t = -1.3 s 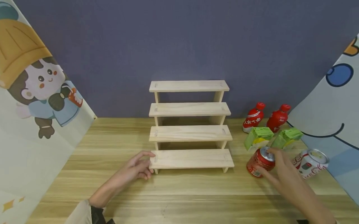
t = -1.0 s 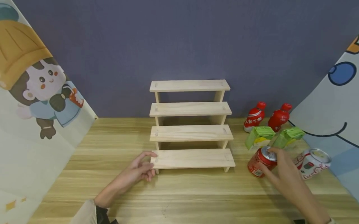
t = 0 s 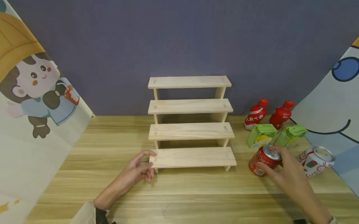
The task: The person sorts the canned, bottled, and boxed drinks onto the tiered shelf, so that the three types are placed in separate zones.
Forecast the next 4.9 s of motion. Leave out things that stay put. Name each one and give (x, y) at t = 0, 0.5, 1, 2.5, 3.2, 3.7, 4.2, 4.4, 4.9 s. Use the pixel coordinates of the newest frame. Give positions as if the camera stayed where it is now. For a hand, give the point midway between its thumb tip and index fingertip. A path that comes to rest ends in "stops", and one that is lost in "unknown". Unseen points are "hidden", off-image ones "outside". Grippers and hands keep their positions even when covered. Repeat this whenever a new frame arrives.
red soda can: (264, 160) (266, 158) (265, 150) (234, 116) (211, 99) (191, 88) (179, 75) (176, 72) (176, 67)
right hand: (268, 158) (267, 156) (267, 149) (234, 114) (208, 94) (187, 81) (174, 65) (171, 61) (171, 54)

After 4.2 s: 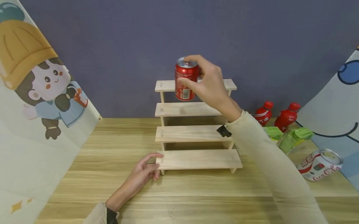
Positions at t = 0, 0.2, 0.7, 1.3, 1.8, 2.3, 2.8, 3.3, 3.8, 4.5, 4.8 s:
red soda can: (186, 79) (183, 76) (183, 71) stops
right hand: (182, 69) (179, 66) (178, 59) (180, 58) (180, 60) (188, 63) (200, 72) (211, 88) (226, 106) (250, 131) (263, 140)

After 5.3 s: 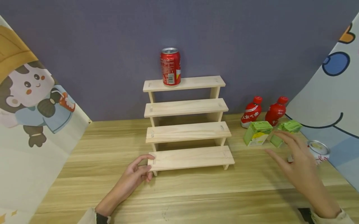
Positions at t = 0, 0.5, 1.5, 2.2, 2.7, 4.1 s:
white Coca-Cola can: (315, 152) (315, 152) (307, 156) (308, 156) (307, 156) (303, 151)
right hand: (272, 142) (297, 141) (320, 151) (317, 150) (316, 153) (307, 145)

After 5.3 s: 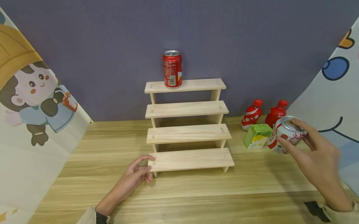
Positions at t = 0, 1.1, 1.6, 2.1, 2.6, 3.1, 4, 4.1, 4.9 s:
white Coca-Cola can: (287, 135) (261, 106) (250, 95) (237, 87) (223, 77) (212, 67) (207, 67) stops
right hand: (289, 131) (263, 102) (252, 90) (239, 79) (223, 66) (211, 56) (207, 54) (208, 53) (210, 67)

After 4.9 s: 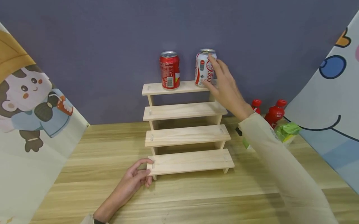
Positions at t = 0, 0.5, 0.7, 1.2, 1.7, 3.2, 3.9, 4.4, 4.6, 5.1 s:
green juice carton: (247, 142) (247, 142) (247, 142) (247, 142) (247, 142) (255, 136) stops
right hand: (208, 68) (215, 82) (220, 88) (225, 107) (236, 123) (258, 132) stops

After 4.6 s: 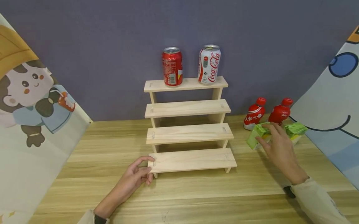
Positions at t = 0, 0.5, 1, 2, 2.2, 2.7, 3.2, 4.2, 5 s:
green juice carton: (259, 135) (260, 136) (258, 137) (258, 130) (256, 128) (255, 123) (251, 117) (229, 109) (197, 98)
right hand: (262, 133) (264, 132) (261, 134) (259, 128) (259, 126) (255, 121) (254, 117) (229, 108) (196, 93)

